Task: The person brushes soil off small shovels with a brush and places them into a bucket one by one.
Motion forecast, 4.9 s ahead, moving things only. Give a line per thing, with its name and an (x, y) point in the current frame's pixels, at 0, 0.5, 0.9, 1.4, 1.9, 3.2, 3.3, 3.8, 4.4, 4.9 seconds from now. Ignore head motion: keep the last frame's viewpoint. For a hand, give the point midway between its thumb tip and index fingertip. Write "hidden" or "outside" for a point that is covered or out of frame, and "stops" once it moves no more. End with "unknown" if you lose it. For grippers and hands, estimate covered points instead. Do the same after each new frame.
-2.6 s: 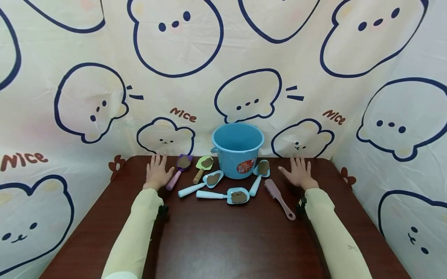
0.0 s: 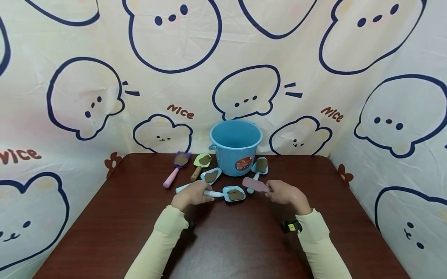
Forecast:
light blue square scoop shovel: (224, 195) (225, 189) (225, 187) (221, 184) (220, 184) (217, 183) (216, 183) stops
pink brush: (265, 188) (248, 183) (241, 182) (232, 186) (232, 188) (234, 186) (234, 187) (236, 184) (238, 183) (243, 180)
flat brown soil patch: (235, 195) (237, 188) (235, 188) (236, 182) (234, 181) (233, 179) (233, 179) hidden hidden hidden
left hand: (208, 197) (211, 191) (211, 191) (207, 188) (204, 186) (200, 184) stops
right hand: (261, 193) (242, 188) (234, 188) (226, 194) (225, 195) (227, 192) (228, 192) (230, 190) (231, 189) (237, 187)

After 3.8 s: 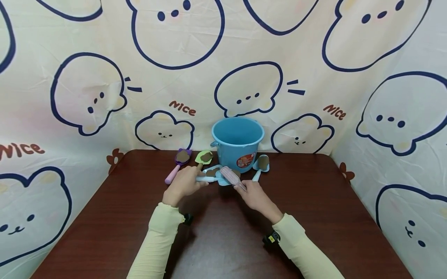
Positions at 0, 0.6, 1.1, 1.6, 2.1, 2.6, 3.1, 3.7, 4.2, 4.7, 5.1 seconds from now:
pink brush: (237, 181) (240, 180) (244, 178) (247, 174) (245, 176) (236, 181) (233, 182) (235, 182) (237, 181) (243, 178) (246, 177)
right hand: (231, 187) (233, 186) (238, 185) (243, 181) (239, 184) (233, 190) (230, 193) (231, 192) (232, 190) (238, 187) (241, 186)

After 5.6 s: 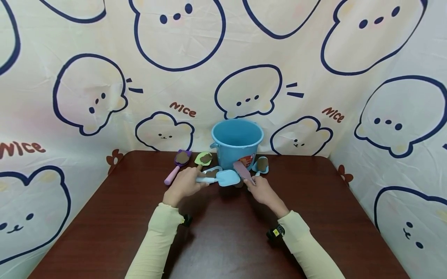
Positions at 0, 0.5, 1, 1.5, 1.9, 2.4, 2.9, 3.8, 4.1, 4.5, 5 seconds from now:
pink brush: (247, 177) (238, 181) (233, 184) (235, 183) (238, 181) (241, 180) (244, 178) (247, 176) (247, 178) (239, 185) (233, 187)
right hand: (242, 185) (232, 188) (228, 192) (229, 191) (231, 187) (234, 185) (239, 186) (243, 186) (240, 184) (235, 194) (233, 194)

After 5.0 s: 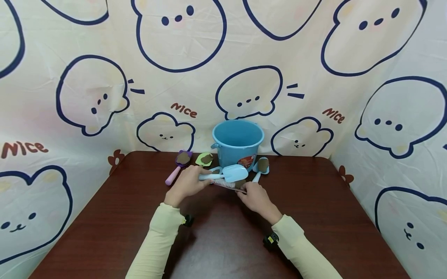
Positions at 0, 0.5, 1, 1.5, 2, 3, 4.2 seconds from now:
pink brush: (233, 188) (235, 185) (241, 185) (245, 184) (249, 181) (251, 180) (246, 184)
right hand: (234, 195) (236, 191) (239, 190) (242, 189) (246, 185) (247, 185) (242, 187)

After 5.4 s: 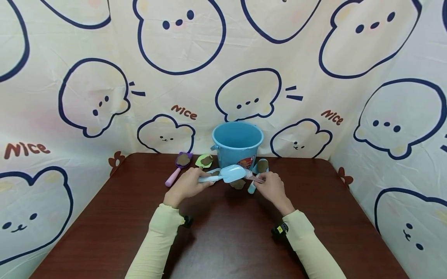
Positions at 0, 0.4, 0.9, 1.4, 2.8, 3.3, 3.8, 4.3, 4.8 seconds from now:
light blue square scoop shovel: (222, 177) (221, 176) (222, 177) (223, 179) (219, 179) (218, 177) (218, 174) (222, 167) (226, 153)
pink brush: (254, 178) (254, 178) (242, 184) (240, 186) (254, 180) (260, 180) (269, 176) (277, 177) (282, 178)
left hand: (208, 182) (207, 181) (209, 183) (210, 185) (206, 184) (204, 182) (205, 180) (208, 173) (213, 159)
right hand: (250, 182) (250, 183) (242, 189) (239, 189) (251, 183) (260, 186) (268, 184) (274, 184) (279, 187)

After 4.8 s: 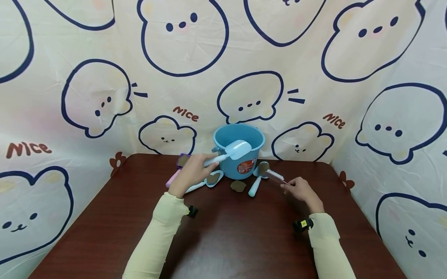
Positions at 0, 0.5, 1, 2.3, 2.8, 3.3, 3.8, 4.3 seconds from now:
light blue square scoop shovel: (228, 155) (230, 142) (230, 143) (225, 141) stops
left hand: (215, 161) (220, 148) (222, 145) (226, 140) (227, 140) (225, 139) (203, 159) (188, 177)

